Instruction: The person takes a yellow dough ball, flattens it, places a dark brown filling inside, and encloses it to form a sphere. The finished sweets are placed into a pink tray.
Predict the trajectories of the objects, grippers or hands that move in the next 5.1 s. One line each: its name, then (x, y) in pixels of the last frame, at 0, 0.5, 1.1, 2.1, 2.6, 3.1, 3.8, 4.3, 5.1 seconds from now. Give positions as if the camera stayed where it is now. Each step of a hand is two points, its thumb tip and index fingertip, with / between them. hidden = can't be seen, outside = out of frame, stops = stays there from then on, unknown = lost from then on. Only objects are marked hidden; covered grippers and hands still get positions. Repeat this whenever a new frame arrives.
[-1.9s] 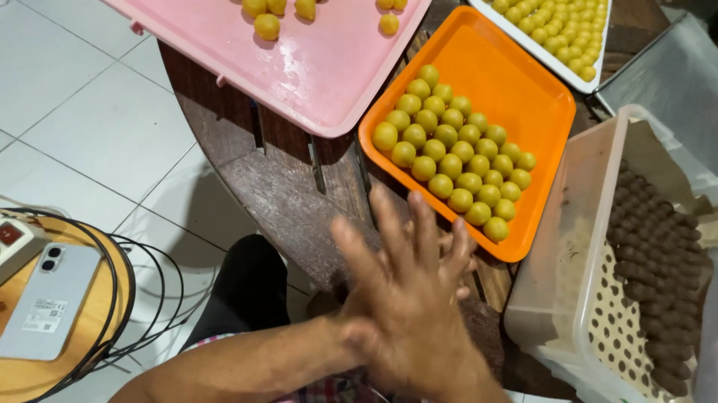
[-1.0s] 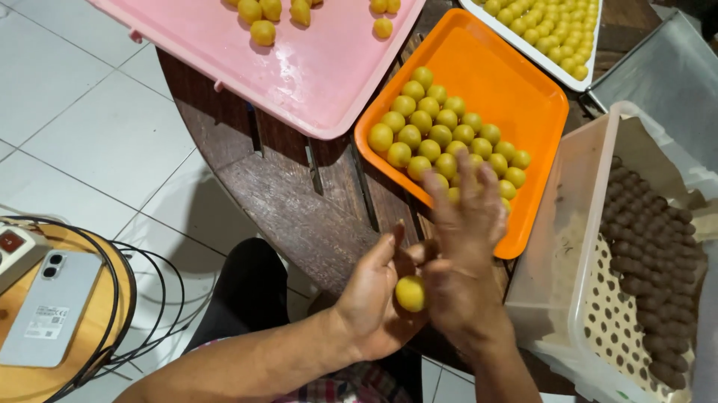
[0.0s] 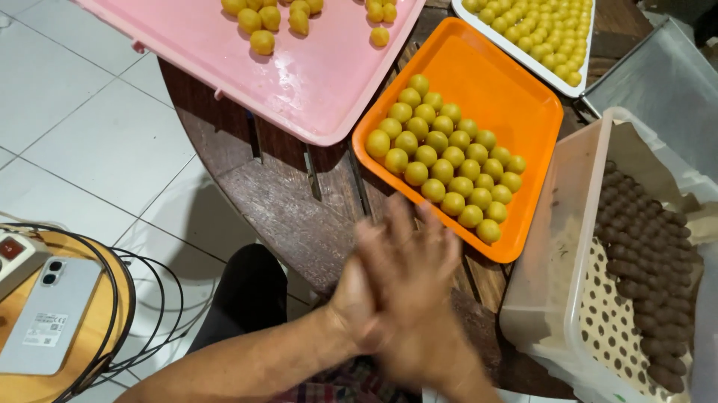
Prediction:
left hand: (386, 229)/(428, 229) (386, 224)/(441, 236) (379, 217)/(441, 219) (400, 211)/(471, 225) (371, 223)/(422, 202) (442, 137)/(480, 102) (430, 93)/(501, 106) (415, 88)/(472, 91) (409, 85)/(480, 96)
right hand: (366, 291)/(381, 205) (380, 284)/(383, 194) (384, 262)/(392, 186) (448, 256)/(453, 199) (385, 268)/(411, 188) (461, 161)/(497, 101) (451, 150)/(487, 93) (388, 170)/(405, 95) (410, 149)/(438, 87)

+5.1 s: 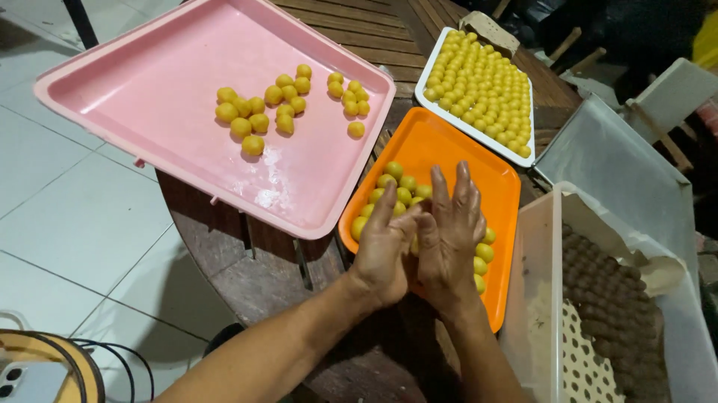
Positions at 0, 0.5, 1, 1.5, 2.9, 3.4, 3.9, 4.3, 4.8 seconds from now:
smooth yellow dough ball: hidden hidden hidden (428, 238) hidden hidden (411, 166) stops
yellow dough piece: (252, 146) (252, 146) (252, 146) (252, 146) (252, 146) (252, 146) (252, 146) (252, 146) (271, 146)
left hand: (394, 186)/(454, 190) (387, 183)/(436, 182) (399, 188)/(454, 189) (390, 193)/(445, 205) (479, 271)/(474, 234) (492, 277)/(486, 253) (487, 253)/(478, 255) (423, 202)/(421, 175) (397, 188)/(395, 161)
right hand: (402, 247)/(420, 191) (386, 261)/(397, 206) (407, 247)/(416, 198) (474, 217)/(475, 190) (466, 187)/(460, 180) (411, 154)/(409, 162) (413, 151)/(411, 155) (308, 158)/(284, 135) (281, 154)/(280, 152)

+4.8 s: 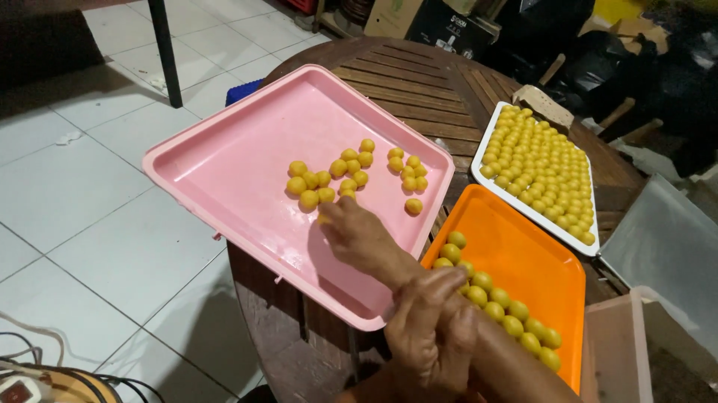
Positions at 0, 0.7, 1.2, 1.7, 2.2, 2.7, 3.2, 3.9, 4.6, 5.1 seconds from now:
yellow dough piece: (324, 217) (555, 367) (553, 373) (586, 387) (583, 398) (573, 395) (569, 401) (562, 396) (525, 377) (467, 354)
left hand: (461, 307)/(459, 272) (533, 344)/(538, 351) (545, 368)/(538, 354) (546, 360)/(546, 338) (567, 396)/(560, 373) (560, 392)/(556, 385) (554, 377)/(548, 380) (555, 394)/(544, 387) (507, 383)/(503, 366) (456, 360)/(456, 357)
right hand: (331, 223)/(331, 221) (542, 373)/(552, 324) (634, 380)/(634, 351) (584, 394)/(575, 384) (576, 399)/(560, 378) (595, 389)/(576, 372) (604, 392)/(584, 374) (624, 384)/(605, 367) outside outside

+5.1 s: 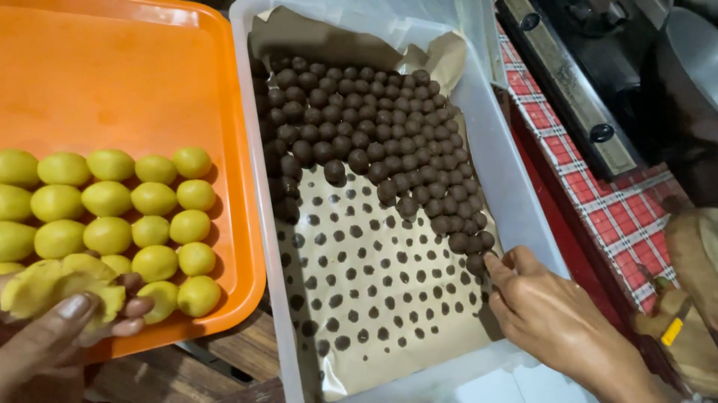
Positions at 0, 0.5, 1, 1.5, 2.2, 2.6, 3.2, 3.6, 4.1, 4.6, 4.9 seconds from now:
yellow dough piece: (64, 289) (116, 291) (141, 296) (129, 301) (66, 341) (107, 301) (99, 302) (103, 311) (103, 349) (102, 288) (101, 287)
dark brown filling ball: (476, 264) (397, 327) (336, 323) (141, 311) (78, 343) (110, 308) (103, 315) (105, 337) (100, 373) (107, 303) (99, 299)
left hand: (82, 296)/(110, 278) (89, 304)/(128, 276) (148, 310)/(164, 284) (118, 296)/(146, 275) (49, 297)/(103, 313) (79, 311)/(133, 285) (95, 304)/(137, 282) (117, 311)/(151, 262) (110, 345)/(169, 295) (80, 301)/(114, 239) (69, 294)/(119, 227)
right hand: (492, 291)/(490, 274) (435, 296)/(449, 304) (400, 302)/(410, 303) (169, 347)/(136, 278) (84, 376)/(37, 342) (141, 319)/(123, 196) (132, 340)/(83, 268) (129, 361)/(42, 289) (108, 389)/(29, 333) (130, 339)/(110, 220) (117, 352)/(87, 233)

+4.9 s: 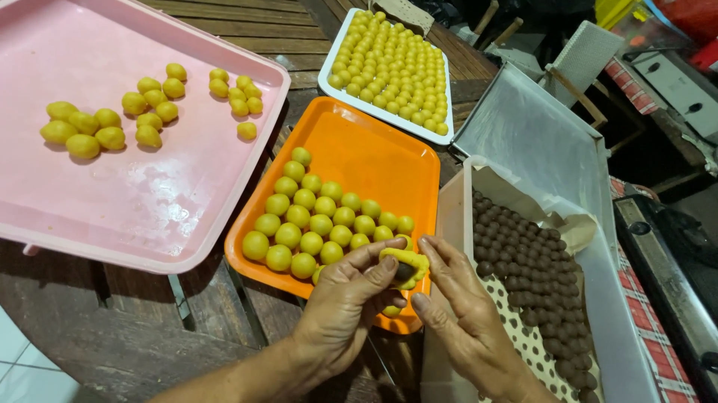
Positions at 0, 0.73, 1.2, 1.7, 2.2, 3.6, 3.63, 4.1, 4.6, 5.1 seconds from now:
yellow dough piece: (405, 266) (412, 278) (402, 268) (402, 270) (398, 276) (407, 283) (407, 283) (404, 280) (415, 294) (411, 297)
dark brown filling ball: (404, 271) (408, 279) (402, 274) (405, 268) (401, 271) (404, 274) (404, 274) (409, 281) (415, 290) (415, 297)
left hand: (394, 262)/(404, 243) (400, 271)/(409, 248) (398, 267)/(397, 258) (403, 271)/(410, 241) (404, 275)/(412, 253) (422, 295)/(439, 264) (421, 294)/(439, 264) (415, 292)/(438, 271) (427, 314)/(434, 262) (426, 320)/(430, 262)
right hand: (418, 298)/(419, 239) (407, 304)/(426, 242) (415, 303)/(426, 237) (419, 301)/(420, 241) (412, 308)/(408, 249) (424, 295)/(412, 248) (425, 296)/(412, 247) (428, 307)/(418, 259) (437, 303)/(428, 269) (435, 304)/(425, 279)

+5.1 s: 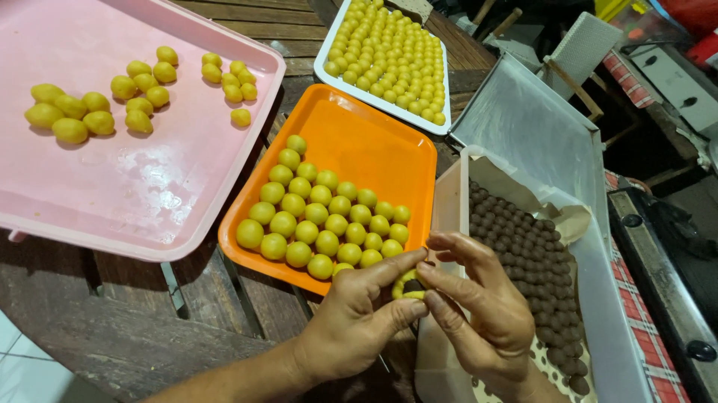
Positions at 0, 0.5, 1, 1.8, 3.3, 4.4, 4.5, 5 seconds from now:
yellow dough piece: (408, 287) (427, 286) (426, 278) (426, 283) (425, 287) (423, 300) stops
dark brown filling ball: (413, 287) (431, 284) (427, 272) (425, 278) hidden hidden hidden hidden
left hand: (423, 310)/(428, 252) (423, 311)/(433, 251) (408, 283)/(427, 252) (407, 282)/(432, 254) (419, 291)/(443, 285) (415, 289)/(442, 295) (413, 288)/(441, 293) (415, 290)/(436, 283)
right hand: (433, 294)/(423, 269) (445, 291)/(436, 261) (427, 295)/(431, 253) (450, 282)/(439, 247) (428, 298)/(423, 257) (436, 303)/(432, 275) (444, 305)/(439, 267) (462, 303)/(453, 263)

